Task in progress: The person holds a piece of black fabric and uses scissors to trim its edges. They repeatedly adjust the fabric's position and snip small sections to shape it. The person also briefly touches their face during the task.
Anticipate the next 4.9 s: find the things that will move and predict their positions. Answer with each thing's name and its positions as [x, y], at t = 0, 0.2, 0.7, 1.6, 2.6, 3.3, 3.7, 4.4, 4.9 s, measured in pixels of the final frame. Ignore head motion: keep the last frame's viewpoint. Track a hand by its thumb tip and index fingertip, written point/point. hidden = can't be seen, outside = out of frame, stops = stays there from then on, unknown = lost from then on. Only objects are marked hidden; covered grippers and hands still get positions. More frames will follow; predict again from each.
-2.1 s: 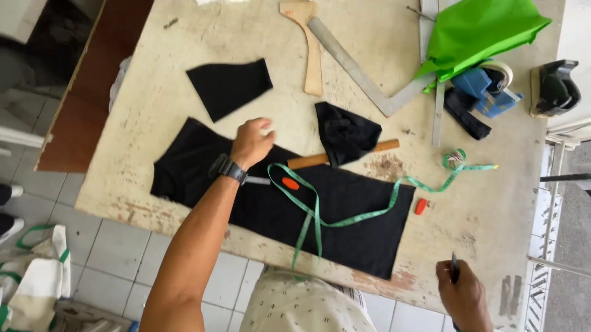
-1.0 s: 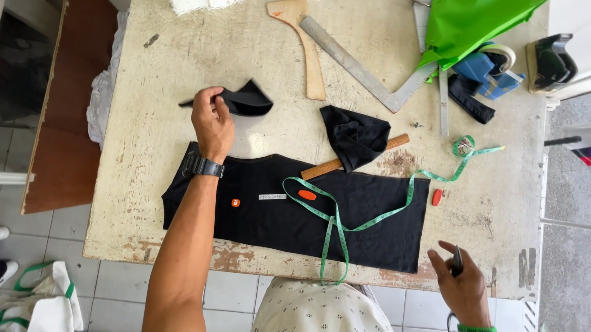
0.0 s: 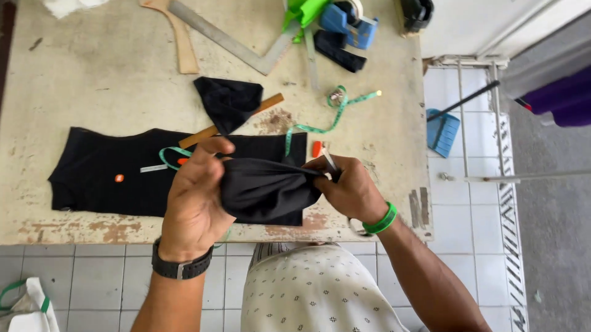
small black fabric sleeve piece: [268, 190] [300, 207] [295, 249] [289, 265] [268, 202] [262, 197] [261, 196] [276, 194] [273, 197]
black-handled scissors: [342, 189] [359, 223] [358, 240] [359, 230] [365, 244] [357, 242] [355, 236] [359, 231] [360, 233]
left hand: [218, 168]/[229, 150] [279, 193]/[272, 170] [248, 250]/[274, 230] [256, 268]/[293, 232] [254, 203]/[251, 187] [260, 223]/[259, 183] [260, 222]/[261, 173] [274, 227]/[280, 172] [273, 229]/[280, 173]
right hand: [317, 181]/[305, 169] [339, 188]/[332, 186] [335, 210]/[336, 228] [316, 245]/[317, 248] [362, 197]/[346, 198] [321, 229]/[322, 231] [297, 230]/[309, 221] [298, 229]/[315, 220] [299, 231]/[314, 222]

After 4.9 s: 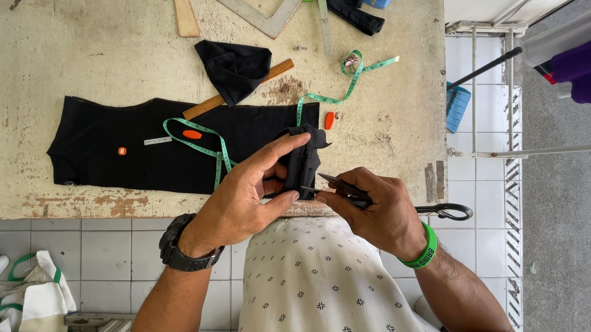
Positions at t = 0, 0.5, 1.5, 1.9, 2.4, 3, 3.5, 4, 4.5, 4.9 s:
small black fabric sleeve piece: [303, 160] [304, 164] [314, 165] [316, 166] [315, 166] [320, 170] [323, 174] stops
black-handled scissors: [388, 202] [388, 204] [388, 211] [387, 213] [399, 214] [408, 216] [411, 218] stops
left hand: [296, 197]/[306, 137] [304, 204]/[316, 144] [313, 204]/[318, 147] [314, 202]/[321, 148] [314, 208]/[318, 141] [317, 213]/[326, 144] [319, 218]/[332, 152] [321, 222]/[334, 156] stops
right hand: [322, 200]/[337, 190] [320, 205]/[337, 195] [321, 202]/[349, 203] [321, 201]/[346, 200] [326, 211]/[354, 208] [331, 213]/[359, 210] [333, 221]/[358, 209] [330, 222]/[356, 215] [333, 220]/[358, 214] [336, 220]/[362, 212]

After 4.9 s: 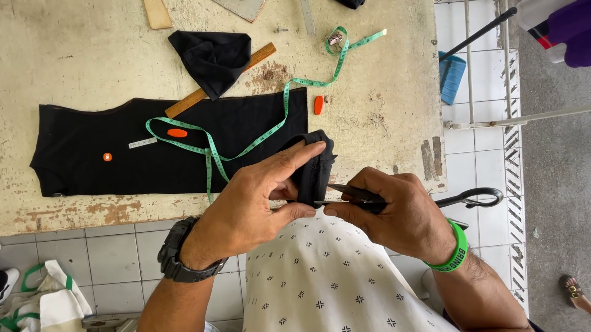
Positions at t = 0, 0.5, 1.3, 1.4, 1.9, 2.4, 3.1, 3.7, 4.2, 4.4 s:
small black fabric sleeve piece: [312, 168] [315, 170] [320, 170] [320, 167] [313, 160] [309, 156] [313, 169] [313, 168] [320, 165] [318, 164]
black-handled scissors: [408, 202] [410, 201] [408, 199] [403, 200] [395, 193] [391, 193] [396, 202] [390, 205] [382, 201] [389, 200]
left hand: [313, 216]/[323, 143] [315, 216]/[325, 146] [319, 217]/[330, 148] [317, 214]/[328, 144] [317, 191]/[291, 142] [310, 190]/[309, 168] [315, 204]/[317, 176] [317, 198]/[317, 170] [315, 195]/[312, 166] [315, 195]/[313, 167]
right hand: [328, 212]/[355, 201] [330, 213]/[353, 203] [331, 211]/[353, 201] [327, 208]/[354, 200] [325, 191]/[354, 193] [321, 191]/[348, 192] [324, 203]/[353, 199] [325, 200]/[348, 202] stops

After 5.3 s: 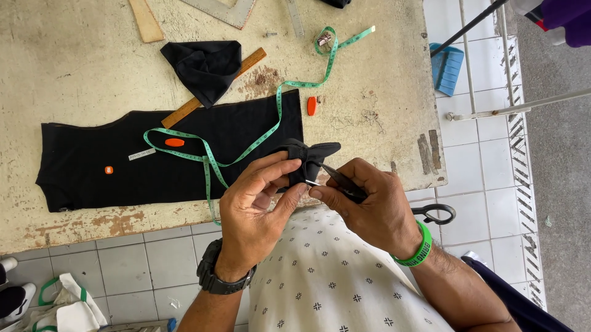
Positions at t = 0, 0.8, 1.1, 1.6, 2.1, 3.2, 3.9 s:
small black fabric sleeve piece: [307, 160] [309, 159] [301, 158] [306, 163] [309, 163] [310, 170] [290, 158]
black-handled scissors: [379, 197] [386, 193] [397, 194] [398, 195] [403, 195] [394, 191] [370, 195]
left hand: [304, 191]/[296, 164] [303, 188]/[299, 159] [300, 187]/[302, 158] [300, 189]/[307, 158] [300, 190]/[307, 159] [308, 198]/[314, 165] [311, 190]/[317, 161]
right hand: [315, 194]/[341, 192] [320, 190]/[346, 188] [321, 190]/[344, 184] [317, 191]/[341, 185] [321, 191]/[346, 187] [319, 194]/[330, 180] [315, 190]/[322, 180]

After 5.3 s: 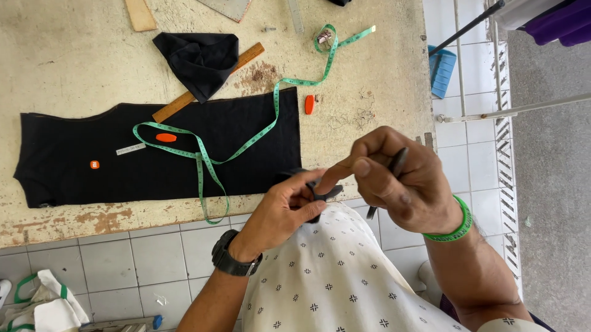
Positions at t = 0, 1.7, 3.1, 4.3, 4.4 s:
small black fabric sleeve piece: [312, 191] [315, 169] [310, 163] [313, 170] [312, 169]
black-handled scissors: [388, 180] hidden [370, 192] [365, 195] [371, 196]
left hand: [325, 205]/[329, 172] [320, 203]/[323, 149] [310, 201]/[315, 149] [315, 203]/[314, 145] [313, 199]/[311, 143]

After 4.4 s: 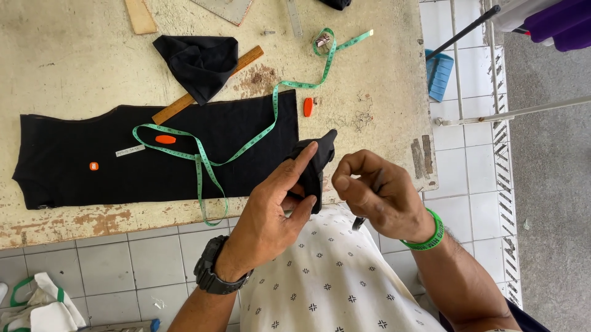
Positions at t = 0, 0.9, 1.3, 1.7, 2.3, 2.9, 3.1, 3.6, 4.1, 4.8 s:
small black fabric sleeve piece: [312, 169] [309, 170] [313, 173] [305, 168] [306, 171] [315, 175] [312, 177] [317, 179] [302, 168] [284, 158]
black-handled scissors: [371, 196] [375, 189] [383, 191] [364, 198] [372, 193] [368, 198] [370, 197] [371, 206] [373, 206] [361, 200]
left hand: [314, 199]/[312, 144] [308, 203]/[307, 142] [311, 209]/[312, 146] [313, 200]/[310, 144] [311, 205]/[306, 142] [317, 212]/[315, 149] [315, 214]/[313, 152] [317, 216]/[321, 156] [299, 196]/[298, 153] [280, 185]/[275, 153]
right hand: [342, 181]/[339, 184] [344, 179]/[340, 187] [329, 185]/[320, 173] [322, 199]/[324, 200] [336, 199]/[338, 202] [323, 200]/[323, 197] [329, 201]/[326, 200] [333, 196]/[335, 200] [356, 195]/[347, 201] [331, 189]/[320, 183]

